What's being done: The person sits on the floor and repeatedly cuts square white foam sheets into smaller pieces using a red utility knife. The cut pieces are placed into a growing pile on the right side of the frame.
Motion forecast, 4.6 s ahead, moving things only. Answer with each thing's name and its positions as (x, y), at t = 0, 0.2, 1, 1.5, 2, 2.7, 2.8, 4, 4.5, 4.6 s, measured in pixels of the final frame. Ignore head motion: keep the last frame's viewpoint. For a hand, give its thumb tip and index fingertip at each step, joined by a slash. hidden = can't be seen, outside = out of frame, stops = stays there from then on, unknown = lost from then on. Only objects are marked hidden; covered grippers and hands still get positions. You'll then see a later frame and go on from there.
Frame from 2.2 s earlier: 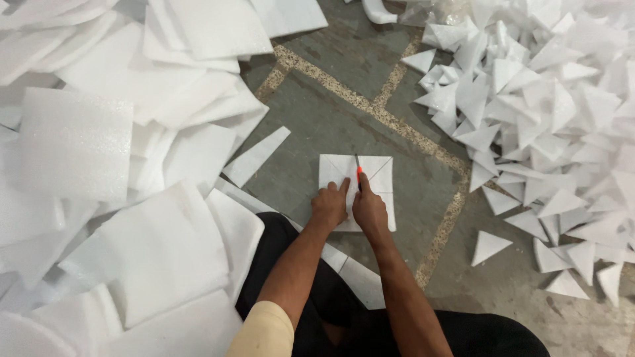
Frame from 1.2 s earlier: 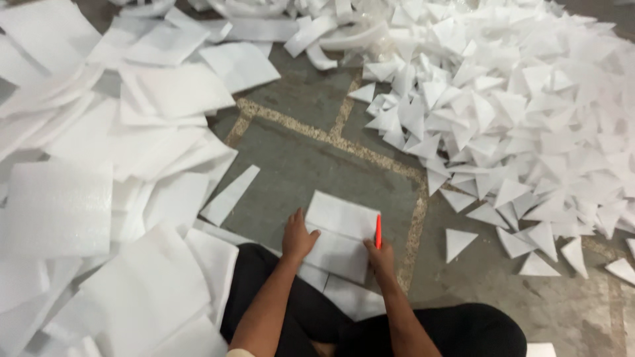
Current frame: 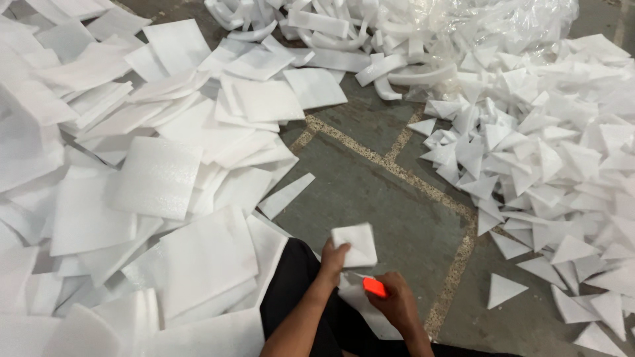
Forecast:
red utility knife: (374, 287) (388, 285) (449, 296) (505, 307) (454, 292) (434, 286) (431, 291) (359, 210) (378, 307) (380, 318)
square white foam sheet: (354, 245) (371, 272) (410, 308) (541, 204) hidden hidden hidden hidden hidden hidden
square white foam sheet: (267, 250) (267, 250) (267, 250) (267, 250) (298, 233) (337, 212) (360, 228) (364, 240) stops
left hand: (350, 247)/(352, 238) (373, 278)/(375, 265) (397, 302)/(386, 266) (512, 245)/(515, 203) (284, 259)/(272, 218) (339, 255)/(355, 239) (363, 266)/(380, 249) (352, 270)/(350, 225) stops
right hand: (370, 292)/(376, 282) (377, 294)/(387, 278) (435, 306)/(448, 302) (497, 305)/(488, 299) (437, 296)/(438, 292) (423, 306)/(425, 292) (423, 303)/(421, 294) (360, 229)/(361, 208) (384, 332)/(384, 305) (387, 347)/(386, 319)

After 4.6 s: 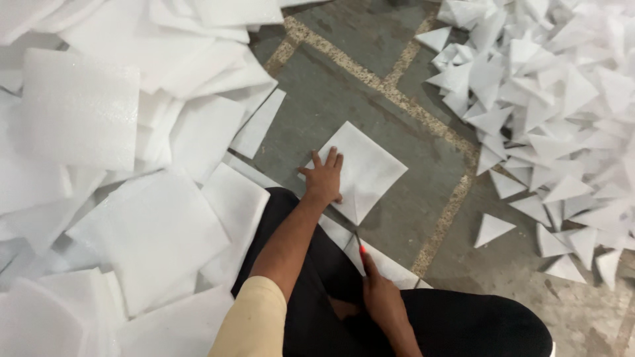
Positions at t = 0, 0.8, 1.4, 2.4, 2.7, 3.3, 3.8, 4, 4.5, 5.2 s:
red utility knife: (362, 252) (355, 136) (359, 219) (360, 152) (364, 239) (363, 182) (360, 153) (362, 198) (408, 197) (386, 199)
square white foam sheet: (352, 174) (352, 164) (351, 166) (357, 168) (357, 168) (357, 171) (358, 169) (358, 169) (378, 184) (376, 186)
left hand: (337, 203)/(338, 157) (341, 195)/(339, 151) (343, 194)/(339, 151) (344, 191)/(341, 156) (345, 189)/(340, 157) (342, 193)/(346, 159) (343, 193)/(347, 160) (343, 191)/(347, 159) (348, 191)/(350, 162) (372, 189)/(369, 177)
right hand: (367, 279)/(368, 252) (354, 160)/(359, 137) (363, 240)/(364, 216) (359, 175)/(363, 154) (366, 265)/(369, 238) (362, 206)/(368, 182) (359, 174)/(363, 152) (363, 220)/(366, 197) (399, 214)/(405, 206) (380, 201)/(373, 200)

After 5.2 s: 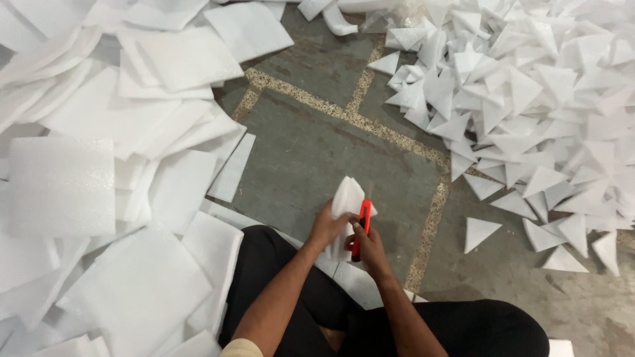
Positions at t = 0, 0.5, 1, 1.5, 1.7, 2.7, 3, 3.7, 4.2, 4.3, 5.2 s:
red utility knife: (364, 220) (358, 231) (360, 237) (402, 228) (411, 240) (406, 235) (409, 236) (453, 245) (451, 242) (477, 244) (340, 198)
square white foam sheet: (346, 210) (332, 228) (343, 247) (349, 232) (377, 253) hidden hidden hidden hidden hidden hidden
square white foam sheet: (212, 258) (212, 258) (212, 258) (212, 258) (212, 258) (198, 247) (319, 173) (391, 236) (386, 259) (379, 234) (332, 198)
left hand: (348, 213)/(345, 201) (324, 211)/(324, 202) (340, 262)/(344, 242) (329, 219)/(319, 203) (361, 250)/(355, 218) (202, 225)/(181, 210) (303, 231)/(315, 219) (351, 209)/(348, 207) (363, 217)/(369, 219) (338, 208)/(342, 206) (319, 224)/(318, 181)
right hand: (358, 223)/(353, 223) (343, 242)/(346, 239) (344, 260)/(356, 237) (380, 234)/(388, 237) (398, 247)/(407, 238) (390, 238)/(391, 236) (399, 240)/(396, 236) (436, 241)/(430, 238) (429, 240)/(431, 238) (448, 238)/(455, 237) (342, 223)/(344, 196)

